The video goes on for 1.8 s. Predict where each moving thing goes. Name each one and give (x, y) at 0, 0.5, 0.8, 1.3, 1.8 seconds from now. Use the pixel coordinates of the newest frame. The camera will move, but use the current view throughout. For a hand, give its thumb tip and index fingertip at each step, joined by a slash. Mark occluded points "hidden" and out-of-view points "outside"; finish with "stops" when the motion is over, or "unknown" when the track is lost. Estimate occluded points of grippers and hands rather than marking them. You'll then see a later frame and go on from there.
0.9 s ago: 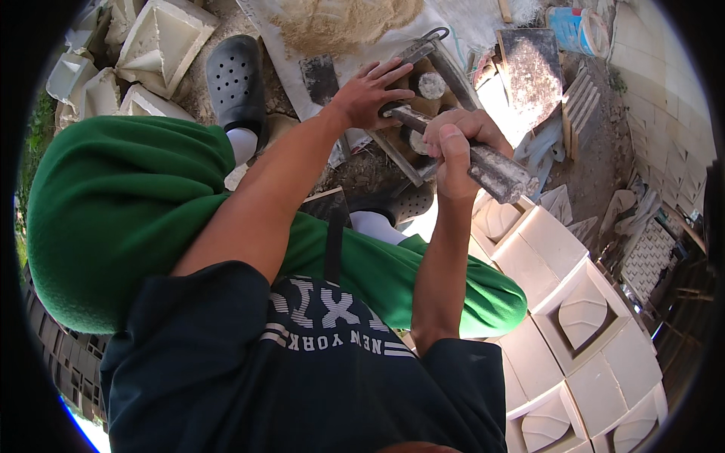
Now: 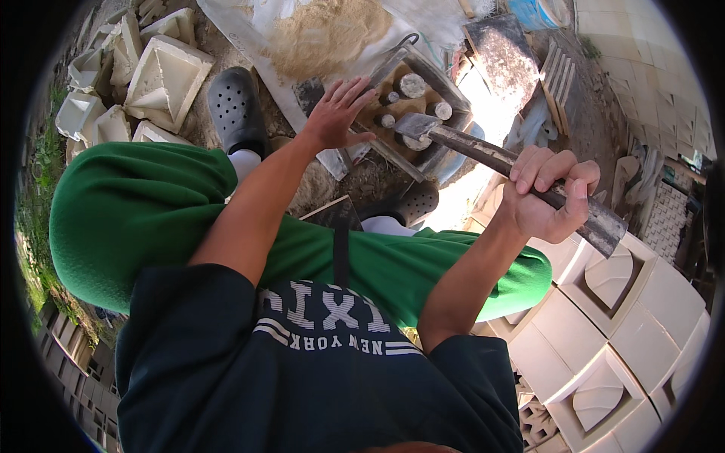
metal tamping bar with flat head: (510, 166) (525, 218) (527, 219) (537, 219) (542, 216)
left hand: (373, 135)/(371, 86) (378, 159)/(362, 127) (385, 164)/(378, 95) (399, 140)/(365, 81) (401, 137)/(364, 80)
right hand: (582, 185)/(565, 189) (577, 241)/(564, 238) (568, 232)/(562, 234) (562, 217)/(554, 222) (564, 212)/(557, 217)

